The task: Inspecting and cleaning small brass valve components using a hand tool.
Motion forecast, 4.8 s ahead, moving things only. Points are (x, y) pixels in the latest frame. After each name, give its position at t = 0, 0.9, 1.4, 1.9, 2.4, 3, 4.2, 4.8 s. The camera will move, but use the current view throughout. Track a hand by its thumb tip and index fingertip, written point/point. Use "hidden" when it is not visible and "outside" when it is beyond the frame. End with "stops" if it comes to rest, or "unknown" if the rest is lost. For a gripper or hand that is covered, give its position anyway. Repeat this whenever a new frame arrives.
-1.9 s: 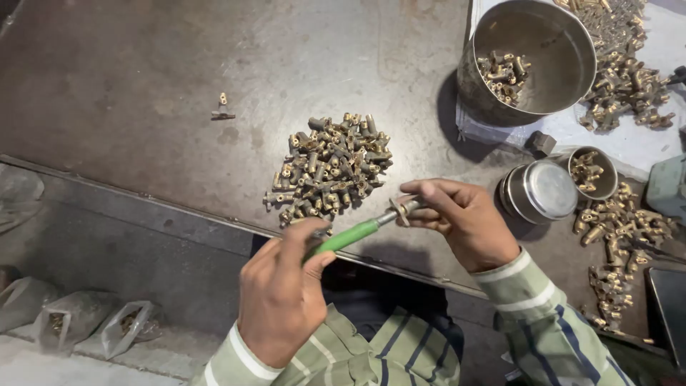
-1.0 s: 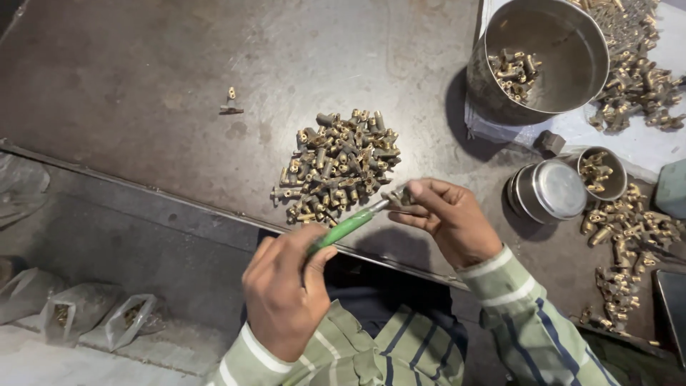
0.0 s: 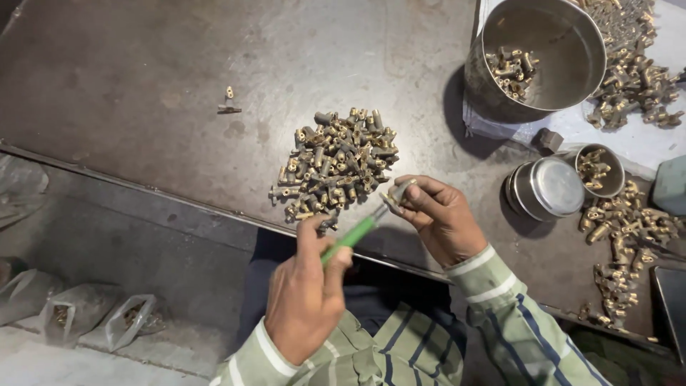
green-handled hand tool: (353, 237) (360, 237) (346, 241) (367, 242) (348, 249) (343, 239) (329, 226) (345, 246)
small brass valve: (397, 195) (413, 189) (406, 202) (415, 197) (405, 215) (484, 136) (537, 75) (537, 75)
small brass valve: hidden hidden hidden hidden hidden hidden (403, 164) (379, 204)
left hand: (343, 247)/(325, 215) (348, 250)/(337, 223) (337, 248)/(329, 221) (349, 253)/(345, 224) (339, 256)/(325, 229) (330, 248)/(316, 219) (319, 235)/(303, 210) (330, 253)/(320, 228)
right hand: (415, 190)/(400, 185) (431, 183)/(415, 177) (414, 207)/(406, 195) (430, 201)/(411, 185) (419, 209)/(412, 204) (502, 133)/(498, 124) (418, 161)/(411, 152) (391, 206)/(385, 190)

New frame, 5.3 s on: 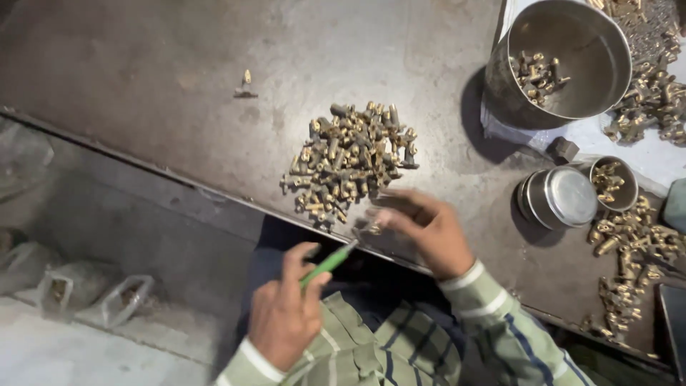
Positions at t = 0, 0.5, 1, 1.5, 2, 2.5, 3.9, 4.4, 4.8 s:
green-handled hand tool: (328, 265) (388, 228) (453, 270) (458, 276) (399, 225) (369, 224) (371, 223) (378, 236) (377, 233)
small brass valve: (370, 225) hidden hidden hidden (446, 225) (440, 188) (412, 201) (424, 199) (421, 201)
left hand: (322, 275)/(310, 243) (381, 249)/(352, 201) (371, 252)/(382, 189) (358, 236)/(402, 189) (397, 259)/(368, 206) (347, 244)/(344, 217) (335, 240)/(350, 224) (368, 247)/(361, 219) (372, 239)/(366, 211)
right hand: (393, 206)/(385, 191) (404, 224)/(386, 222) (440, 241)/(419, 210) (449, 238)/(418, 217) (417, 201)/(404, 192) (468, 174)/(446, 172) (434, 197)/(422, 195) stops

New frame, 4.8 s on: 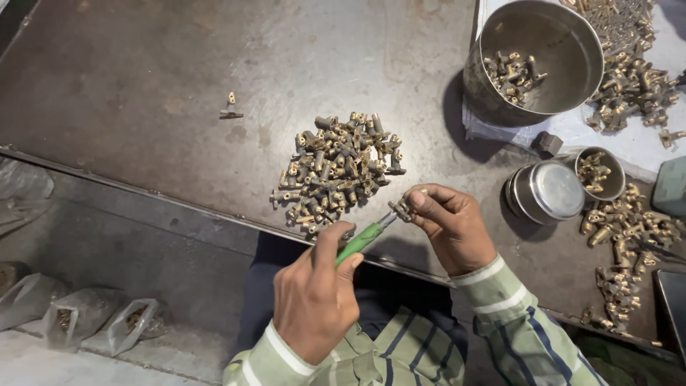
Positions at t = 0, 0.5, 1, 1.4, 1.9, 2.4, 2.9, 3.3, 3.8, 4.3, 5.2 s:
green-handled hand tool: (359, 242) (361, 251) (364, 262) (352, 250) (353, 249) (351, 241) (335, 235) (341, 241) (349, 249) (324, 275) (389, 259)
small brass valve: (407, 206) (417, 217) (432, 197) (420, 201) (413, 212) (449, 170) (549, 67) stops
small brass valve: (396, 164) (396, 164) (396, 164) (396, 164) (396, 164) (396, 164) (396, 164) (400, 191) (385, 207) (358, 235) hidden
left hand: (355, 249)/(346, 222) (351, 259)/(344, 227) (349, 262)/(355, 242) (349, 257)/(338, 219) (350, 260)/(333, 229) (343, 252)/(327, 217) (329, 252)/(309, 215) (338, 246)/(319, 219) (341, 259)/(326, 230) (320, 283)/(305, 253) (385, 258)/(354, 206)
right hand: (420, 197)/(411, 197) (434, 206)/(420, 201) (436, 205)/(425, 195) (441, 196)/(429, 181) (444, 207)/(428, 188) (459, 174)/(448, 164) (409, 174)/(413, 157) (408, 207)/(404, 203) (392, 232)/(392, 219) (362, 235)/(355, 227) (393, 226)/(375, 214)

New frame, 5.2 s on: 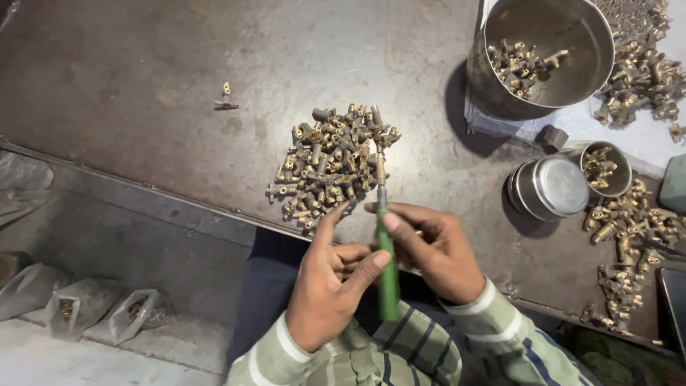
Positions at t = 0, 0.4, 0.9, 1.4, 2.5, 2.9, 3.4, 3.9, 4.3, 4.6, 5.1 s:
green-handled hand tool: (386, 257) (432, 277) (438, 282) (437, 275) (352, 243) (343, 242) (351, 230) (359, 216) (362, 230) (347, 182) (349, 194)
small brass valve: hidden hidden hidden hidden (421, 206) (401, 208) (401, 202) (411, 196) (435, 172) (414, 157) (403, 143)
left hand: (381, 257)/(351, 203) (357, 249)/(360, 184) (357, 252)/(364, 190) (365, 261)/(375, 201) (324, 254)/(321, 221) (314, 249)/(308, 218) (318, 251)/(327, 227) (323, 234)/(330, 213) (331, 238)/(319, 204) (317, 201)/(313, 182) (323, 200)/(320, 180)
right hand: (390, 223)/(372, 211) (414, 243)/(393, 216) (423, 243)/(396, 218) (429, 230)/(398, 207) (438, 212)/(419, 178) (423, 198)/(408, 187) (414, 191)/(396, 185) (421, 177)/(404, 192) (447, 176)/(424, 157) (432, 138)/(410, 167) (422, 145)/(408, 139)

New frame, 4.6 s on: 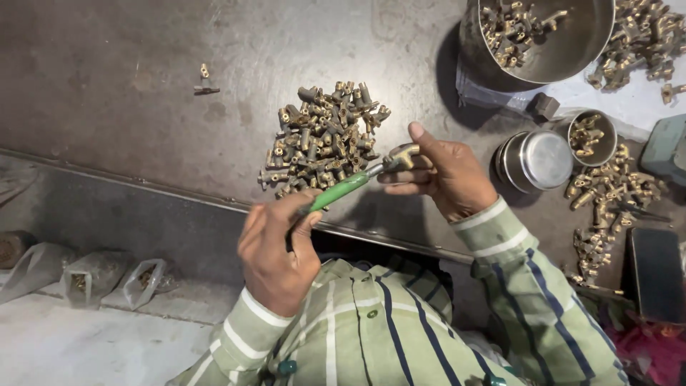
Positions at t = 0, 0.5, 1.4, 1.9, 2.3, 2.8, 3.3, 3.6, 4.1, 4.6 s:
green-handled hand tool: (337, 192) (340, 190) (357, 184) (337, 190) (334, 192) (337, 145) (308, 171) (360, 184) (323, 231) (324, 236)
small brass valve: (401, 157) (392, 146) (420, 126) (396, 159) (385, 178) hidden hidden hidden hidden hidden
small brass valve: (379, 116) (379, 116) (379, 116) (379, 116) (379, 116) (380, 119) (381, 122) (405, 146) (357, 190) (355, 195)
left hand: (309, 210)/(304, 196) (314, 199)/(310, 177) (341, 199)/(338, 166) (325, 205)/(316, 186) (327, 196)/(313, 153) (332, 151)/(309, 116) (298, 182)/(278, 156) (351, 195)/(345, 168) (321, 243)/(306, 210) (322, 244)/(307, 213)
right hand: (419, 129)/(398, 156) (409, 137)/(396, 130) (442, 119)/(427, 115) (412, 156)/(399, 148) (457, 139)/(440, 133) (426, 152)/(420, 147) (384, 126)/(387, 128) (411, 161)/(406, 157) (366, 214)/(364, 200) (364, 195)/(354, 181)

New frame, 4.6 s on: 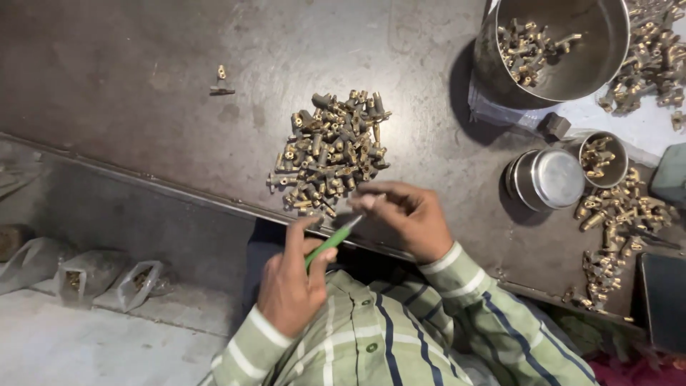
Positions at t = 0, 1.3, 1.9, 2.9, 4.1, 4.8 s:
green-handled hand tool: (331, 242) (461, 265) (458, 259) (358, 186) (357, 198) (377, 196)
small brass valve: (364, 203) hidden hidden (426, 173) (413, 165) (426, 166)
left hand: (328, 251)/(315, 218) (345, 207)/(402, 164) (389, 234)/(397, 160) (337, 203)/(326, 175) (344, 204)/(336, 178) (364, 208)/(368, 172)
right hand: (373, 203)/(364, 189) (441, 221)/(416, 193) (438, 216)/(418, 188) (449, 158)/(424, 143) (429, 161)/(418, 158) (442, 160)/(429, 156)

